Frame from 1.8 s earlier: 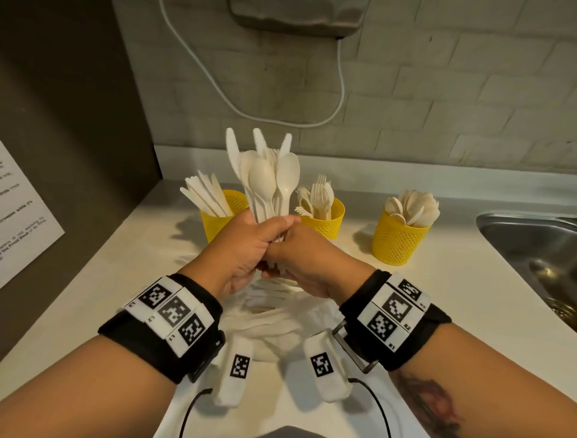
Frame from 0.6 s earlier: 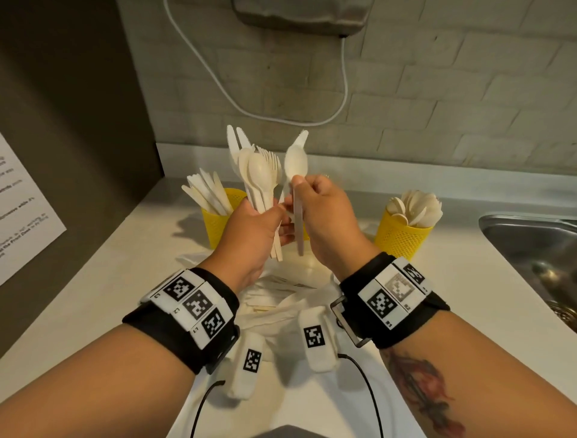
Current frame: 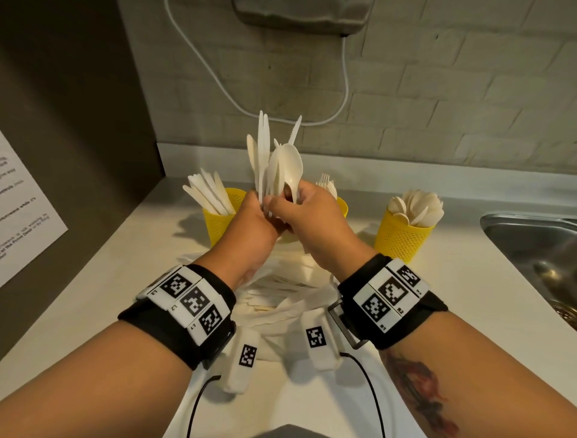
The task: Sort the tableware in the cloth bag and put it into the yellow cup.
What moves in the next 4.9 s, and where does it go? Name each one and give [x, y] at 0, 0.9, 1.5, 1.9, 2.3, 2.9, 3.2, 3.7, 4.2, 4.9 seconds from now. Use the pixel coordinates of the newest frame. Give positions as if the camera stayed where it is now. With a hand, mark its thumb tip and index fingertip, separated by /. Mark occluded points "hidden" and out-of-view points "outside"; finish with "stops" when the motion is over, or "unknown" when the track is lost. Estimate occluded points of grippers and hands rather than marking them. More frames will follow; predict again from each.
bunch of mixed plastic cutlery: [268, 172] [273, 173] [266, 172] [262, 172] [267, 173] [264, 177] [288, 178] [267, 178] [278, 164] [260, 166]
few white plastic spoons: [290, 176] [315, 182] [471, 154] [432, 185] [418, 194] hidden hidden hidden hidden hidden
few white plastic knives: hidden hidden hidden hidden hidden hidden hidden [324, 162] [293, 154] [304, 165]
left hand: [295, 203]/[289, 189] [287, 193]/[297, 186] [279, 196]/[283, 193] [275, 196]/[280, 194] [279, 197]/[283, 194] [277, 199]/[280, 200] [301, 204]/[306, 207] [282, 198]/[286, 201] [280, 207]/[273, 194] [267, 180]/[276, 177]
right hand: [260, 199]/[273, 204] [304, 186]/[293, 192] [440, 164]/[450, 153] [412, 194]/[445, 155] [426, 189]/[446, 132] [416, 209]/[451, 166] [352, 168]/[359, 151] [311, 175]/[300, 180] [257, 188]/[267, 189] [278, 185]/[275, 191]

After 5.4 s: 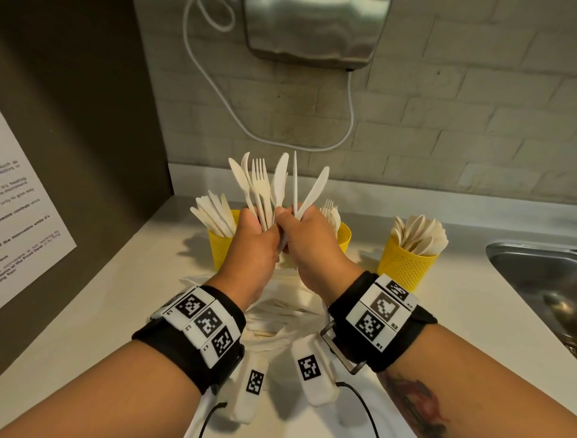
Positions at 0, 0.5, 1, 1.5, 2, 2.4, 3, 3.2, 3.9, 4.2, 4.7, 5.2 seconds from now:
bunch of mixed plastic cutlery: [263, 191] [263, 193] [245, 194] [163, 204] [188, 207] [235, 207] [318, 216] [321, 216] hidden hidden hidden hidden
few white plastic knives: [305, 195] [291, 192] [273, 190] [268, 157] [224, 206] hidden hidden hidden hidden hidden hidden hidden
few white plastic forks: hidden hidden hidden hidden hidden hidden [325, 221] [328, 222] [379, 176] [343, 210] hidden hidden
white plastic spoon: hidden hidden hidden hidden hidden hidden [303, 210] [310, 212] [280, 206] [282, 204] [304, 192] hidden
left hand: [287, 211]/[281, 205] [284, 222]/[284, 203] [259, 207]/[265, 201] [187, 216]/[196, 220] [203, 218]/[207, 215] [250, 222]/[259, 209] [321, 230]/[332, 237] [326, 232]/[336, 242] [290, 227]/[301, 239] [294, 227]/[301, 237] [313, 230]/[320, 229] unknown
right hand: [275, 207]/[268, 219] [268, 204]/[267, 214] [269, 200]/[257, 207] [258, 165]/[257, 157] [225, 218]/[236, 204] [251, 201]/[243, 221] [326, 213]/[308, 230] [326, 219]/[309, 230] [363, 181]/[360, 190] [339, 221]/[342, 231] [331, 210]/[342, 187] unknown

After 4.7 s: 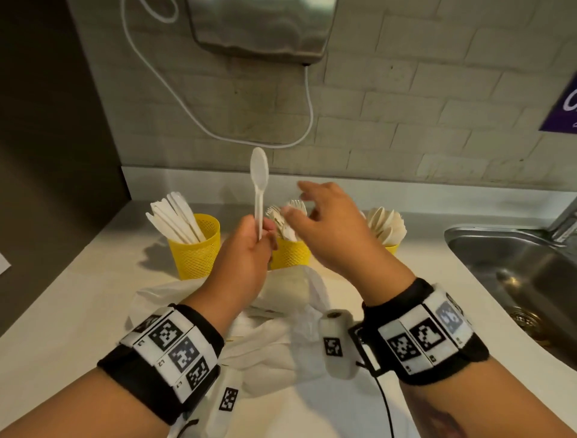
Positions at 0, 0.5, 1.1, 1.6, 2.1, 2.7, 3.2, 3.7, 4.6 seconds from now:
white cloth bag: [261, 330] [261, 330] [261, 330] [261, 330] [253, 343] [248, 352] [243, 344] [247, 337] [240, 322]
large bunch of plastic knives and forks: hidden hidden hidden hidden hidden [249, 346] [242, 324] [284, 260] [355, 194]

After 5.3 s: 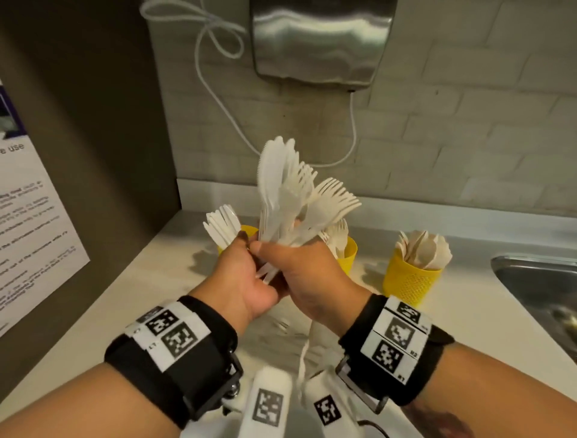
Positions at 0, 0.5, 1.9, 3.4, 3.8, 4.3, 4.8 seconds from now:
large bunch of plastic knives and forks: [293, 208] [299, 203] [292, 213] [237, 212] [230, 214] [250, 212] [270, 212]
bunch of white plastic forks: hidden hidden [327, 217] [420, 193] [371, 217] [349, 236] [340, 234]
left hand: [255, 227]/[289, 224] [299, 214]/[317, 220] [303, 227]/[303, 215] [264, 230]/[268, 230] [256, 231]/[262, 228] [275, 233]/[279, 233] [293, 240]/[300, 237]
right hand: [254, 247]/[258, 228] [276, 232]/[267, 238] [306, 217]/[293, 205] [402, 193]/[408, 183] [355, 219]/[353, 220] [341, 248]/[353, 237] [354, 230]/[383, 185]

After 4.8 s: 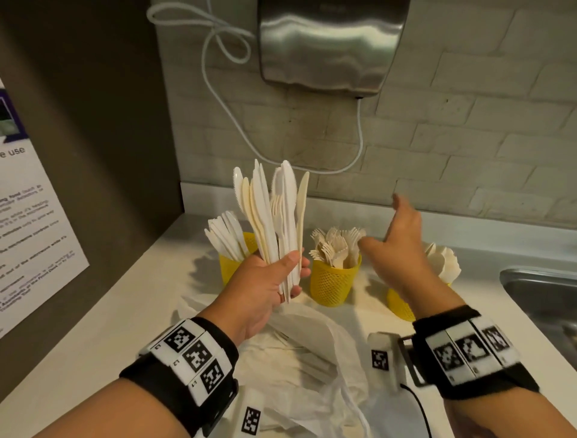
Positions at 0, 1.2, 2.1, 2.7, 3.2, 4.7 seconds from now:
large bunch of plastic knives and forks: [273, 221] [287, 230] [311, 207] [311, 208] [306, 209] [240, 231]
white plastic fork: hidden [287, 230] [265, 224] [250, 220] [252, 225] [225, 221]
left hand: [296, 251]/[303, 247] [303, 248]/[304, 235] [298, 262]/[288, 236] [260, 225]/[273, 233] [249, 230]/[271, 230] [234, 249]/[246, 231]
right hand: [359, 241]/[390, 195] [310, 230]/[298, 227] [277, 233]/[277, 232] [285, 220]/[281, 217] [268, 233]/[271, 219] [256, 238]/[261, 210]

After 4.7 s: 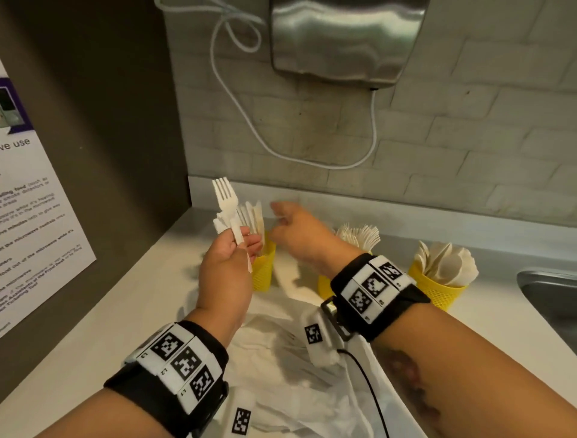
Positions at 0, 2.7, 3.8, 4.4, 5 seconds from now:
white cloth bag: [288, 372] [274, 378] [301, 378] [304, 373] [314, 387]
left hand: [241, 246]/[254, 227] [270, 332]/[272, 335] [264, 422]/[279, 325] outside/[289, 337] [273, 419]/[288, 333]
right hand: [264, 235]/[269, 205] [324, 377]/[329, 351] [334, 356]/[322, 340] [331, 333]/[326, 331] [356, 404]/[339, 391]

